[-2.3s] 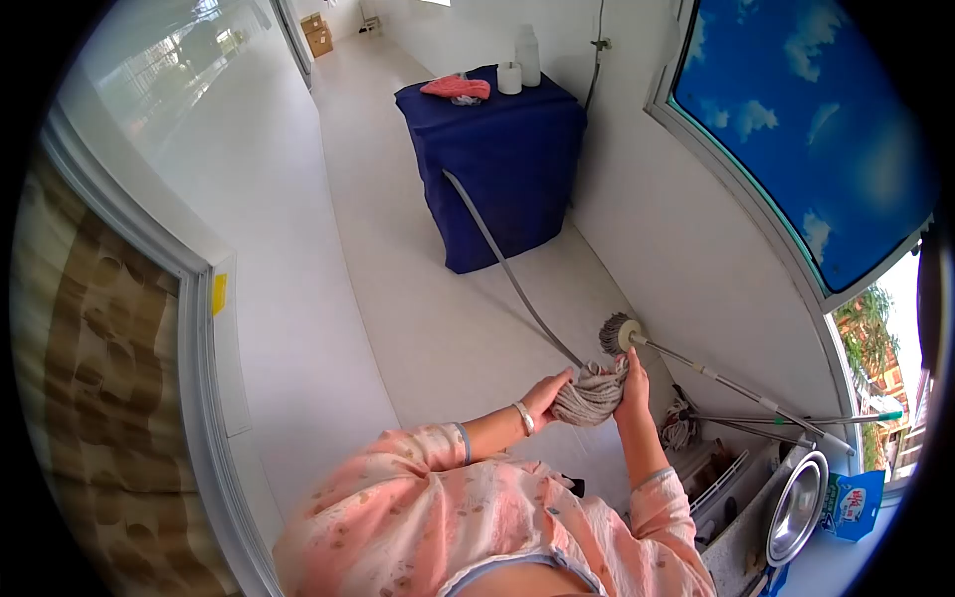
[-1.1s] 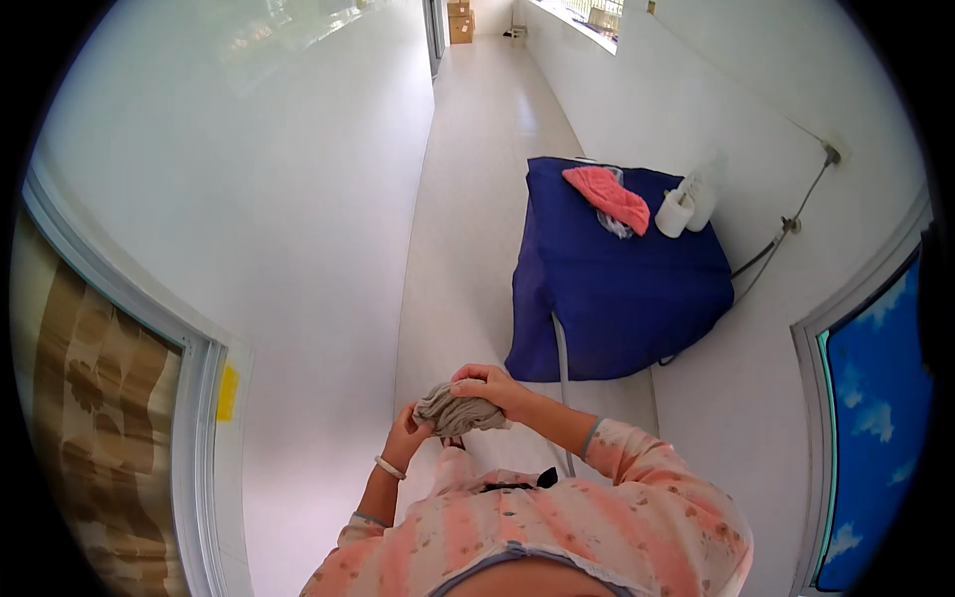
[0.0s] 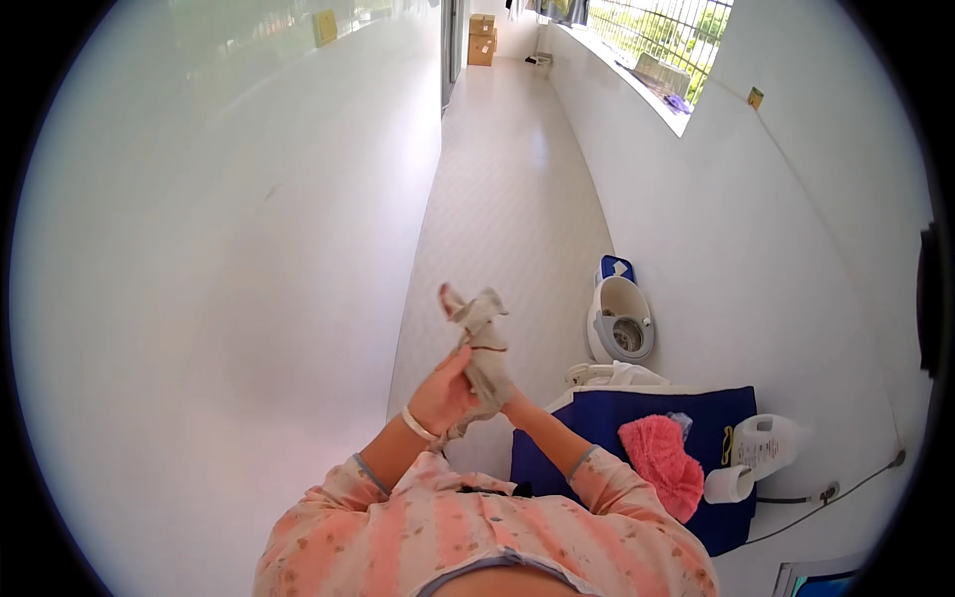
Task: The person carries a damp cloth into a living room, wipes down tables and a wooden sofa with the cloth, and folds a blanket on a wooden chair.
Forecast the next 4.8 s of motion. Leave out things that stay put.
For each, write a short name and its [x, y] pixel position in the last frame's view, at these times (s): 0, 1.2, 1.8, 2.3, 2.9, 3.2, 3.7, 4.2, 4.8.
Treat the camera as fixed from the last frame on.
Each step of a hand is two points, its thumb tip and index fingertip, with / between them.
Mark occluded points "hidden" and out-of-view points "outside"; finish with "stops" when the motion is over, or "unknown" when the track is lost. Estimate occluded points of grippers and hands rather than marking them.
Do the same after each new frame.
grey cleaning cloth: [480, 351] [503, 138] [513, 108] [489, 121] [481, 91] [476, 69] [461, 54] [438, 46] [448, 36]
left hand: [462, 349]/[490, 346] [496, 128]/[496, 138] [495, 116]/[491, 112] [477, 99]/[479, 105] [466, 78]/[463, 86] [466, 58]/[462, 64] [452, 48]/[450, 49] [424, 43]/[422, 45] [440, 40]/[440, 42]
right hand: [474, 386]/[472, 373] [494, 129]/[487, 135] [508, 103]/[509, 99] [513, 118]/[509, 128] [499, 92]/[497, 90] [499, 71]/[498, 69] [476, 55]/[474, 54] [455, 45]/[454, 46] [441, 36]/[441, 37]

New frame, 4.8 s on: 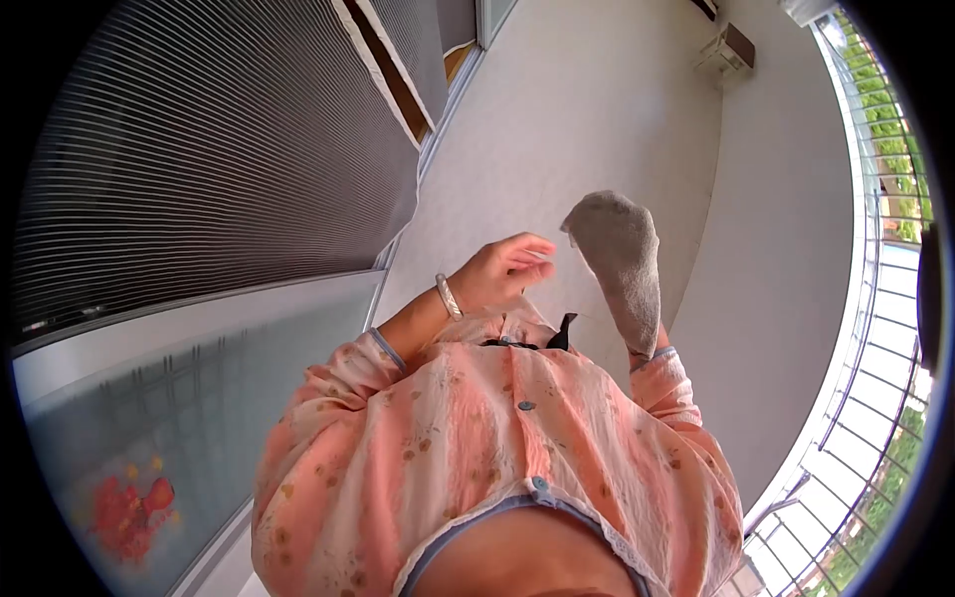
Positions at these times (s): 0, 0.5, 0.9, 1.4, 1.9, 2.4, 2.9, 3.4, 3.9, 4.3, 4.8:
grey cleaning cloth: [619, 261] [497, 98] [407, 66] [316, 40] outside outside [254, 4] [237, 3] outside outside outside
striped mesh door curtain panel: [224, 164] [224, 164] [224, 164] [149, 182] [265, 281] hidden hidden hidden hidden hidden hidden
striped mesh door curtain panel: [421, 45] [421, 45] [421, 45] outside outside outside outside outside outside outside hidden
left hand: [549, 284]/[554, 262] [447, 88]/[463, 96] [435, 74]/[417, 83] [241, 58]/[238, 68] [166, 223]/[169, 230] [157, 63]/[160, 65] [174, 129]/[176, 130] [146, 99]/[148, 100] [179, 25]/[179, 28] [198, 1]/[197, 2] outside
right hand: [596, 218]/[601, 209] [524, 95]/[520, 91] [429, 71]/[417, 83] [313, 28]/[314, 34] outside outside [247, 2]/outside outside outside outside outside

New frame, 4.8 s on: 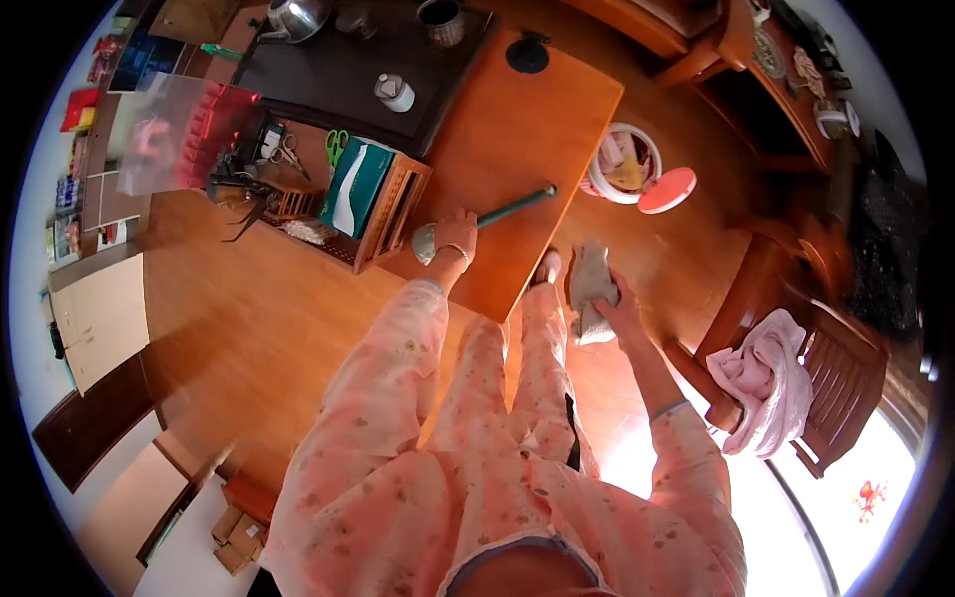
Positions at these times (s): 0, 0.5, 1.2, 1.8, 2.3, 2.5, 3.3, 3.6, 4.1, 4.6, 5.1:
grey cleaning cloth: [591, 293] [443, 255] [545, 156] [581, 95] [548, 59] [588, 80] [513, 137] [469, 153] [505, 249] [591, 142] [512, 296]
green-handled massage stick with ball head: [486, 218] [430, 308] [459, 185] [458, 180] [458, 180] [458, 180] [455, 210] [427, 293] [474, 210] [466, 189] [481, 201]
left hand: [468, 236]/[470, 220] [420, 336]/[416, 318] [459, 214]/[445, 195] [533, 34]/[539, 26] [515, 9]/[522, 3] [512, 43]/[524, 35] [449, 226]/[438, 204] [423, 309]/[413, 288] [463, 226]/[458, 201] [463, 196]/[452, 173] [424, 283]/[404, 251]
right hand: [596, 300]/[606, 272] [470, 266]/[454, 261] [542, 198]/[540, 154] [587, 124]/[584, 98] [519, 63]/[524, 35] [575, 92]/[583, 63] [512, 165]/[494, 131] [447, 181]/[448, 147] [504, 268]/[490, 258] [576, 129]/[614, 117] [501, 283]/[541, 281]

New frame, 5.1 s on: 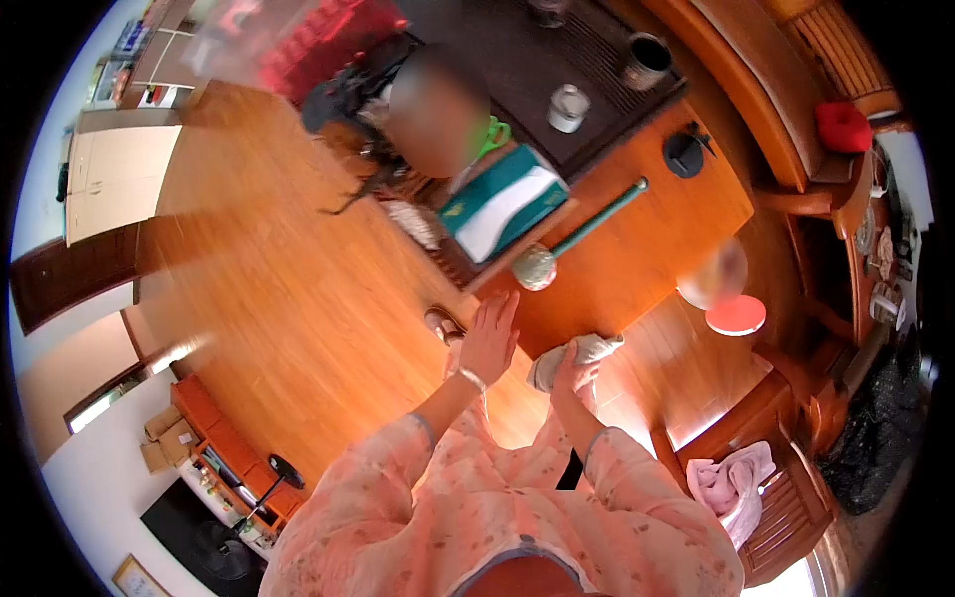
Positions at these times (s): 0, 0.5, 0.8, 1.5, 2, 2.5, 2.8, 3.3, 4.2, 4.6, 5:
grey cleaning cloth: [571, 358] [381, 324] [408, 280] [383, 221] [308, 122] [271, 154] [331, 190] [336, 85] outside outside [278, 58]
black remote control: hidden [279, 49] [279, 49] [279, 49] [279, 49] [279, 49] [279, 49] [291, 41] [241, 57] [238, 52] [247, 4]
left hand: [517, 333]/[515, 293] [298, 377]/[284, 356] [275, 345]/[263, 322] [250, 86]/[234, 64] [266, 61]/[263, 27] [234, 45]/outside [248, 22]/outside [277, 48]/[285, 35] [235, 58]/[237, 53] [233, 52]/[235, 46] [240, 5]/[243, 1]
right hand: [569, 343]/[602, 354] [359, 321]/[382, 303] [385, 263]/[407, 253] [378, 184]/[408, 195] [279, 112]/[302, 98] [274, 122]/[290, 108] [321, 167]/[342, 164] [313, 119]/[324, 128] outside outside [255, 56]/[263, 38]

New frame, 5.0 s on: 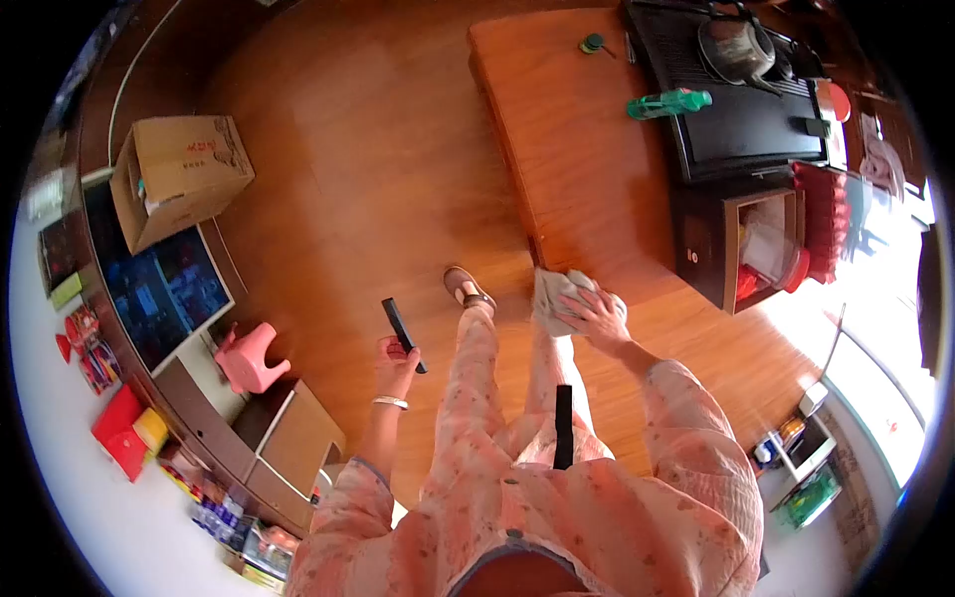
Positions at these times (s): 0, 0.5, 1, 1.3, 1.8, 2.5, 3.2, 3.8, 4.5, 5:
grey cleaning cloth: [573, 301] [631, 226] [631, 241] stops
black remote control: [403, 334] [455, 222] [561, 131] [562, 126] [552, 119] stops
small round green container: [592, 43] [592, 43] [592, 43] [592, 43] [594, 45] [552, 45] [741, 186] [752, 209] [752, 188] hidden
metal nail clipper: [630, 48] [630, 48] [630, 48] [630, 48] [630, 48] [607, 59] [765, 276] hidden hidden hidden
thin metal pick: [609, 51] [609, 51] [609, 51] [609, 51] [609, 51] [569, 49] [682, 130] [767, 228] [771, 225] hidden
left hand: [417, 348]/[401, 340] [454, 249]/[444, 219] [560, 103]/[568, 104] [563, 102]/[584, 84] [600, 51]/[612, 38] [565, 47]/[562, 40] [757, 202]/[760, 199] [762, 222]/[763, 220] [760, 204]/[770, 198] [732, 220]/[739, 219]
right hand: [583, 330]/[561, 312] [613, 252]/[624, 226] [661, 180]/[669, 167] [648, 172]/[651, 162] [609, 91]/[621, 85] [604, 59]/[609, 70] [764, 278]/[772, 279] [758, 263]/[763, 266] [766, 262]/[771, 257] [745, 308]/[751, 300]

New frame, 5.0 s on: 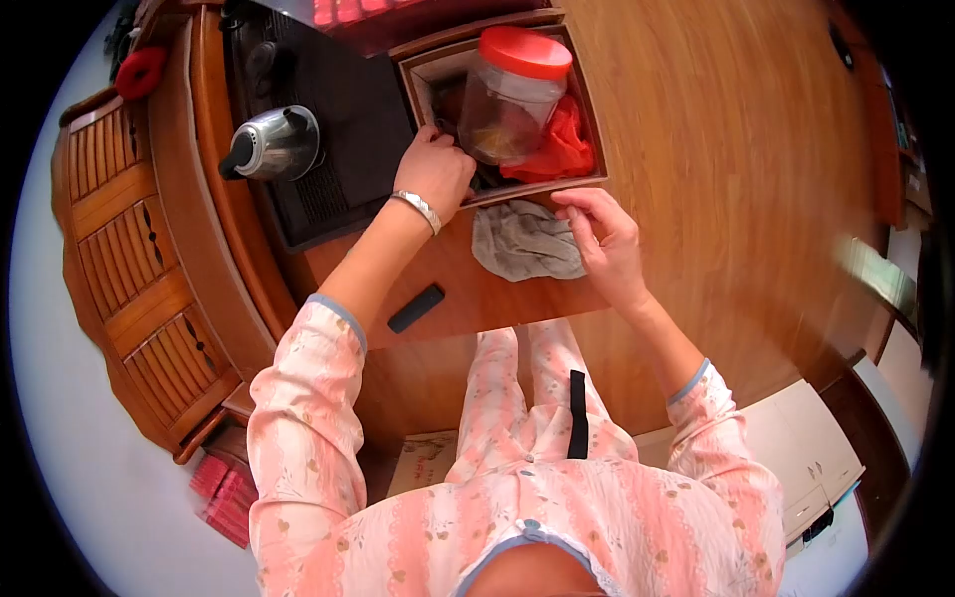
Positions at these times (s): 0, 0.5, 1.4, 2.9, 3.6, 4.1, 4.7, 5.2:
grey cleaning cloth: [525, 240] [525, 240] [514, 229] [566, 236] [563, 271] [536, 312] [329, 285] [351, 334]
black remote control: [416, 307] [416, 307] [416, 307] [416, 307] [423, 302] [497, 251] hidden hidden
green plastic bottle: hidden hidden [355, 284] [408, 255] [420, 236] stops
left hand: [467, 189]/[465, 169] [457, 177]/[462, 169] [367, 280]/[346, 271] [416, 256]/[396, 238] [415, 323]/[399, 302] [484, 277]/[475, 255] [333, 428]/[317, 420] [345, 458]/[335, 452]
right hand: [577, 209]/[565, 197] [573, 245]/[566, 236] [503, 252]/[489, 221] [554, 267]/[545, 238] [581, 307]/[550, 286] [524, 343]/[505, 339] [320, 309]/[302, 298] [337, 341]/[328, 331]

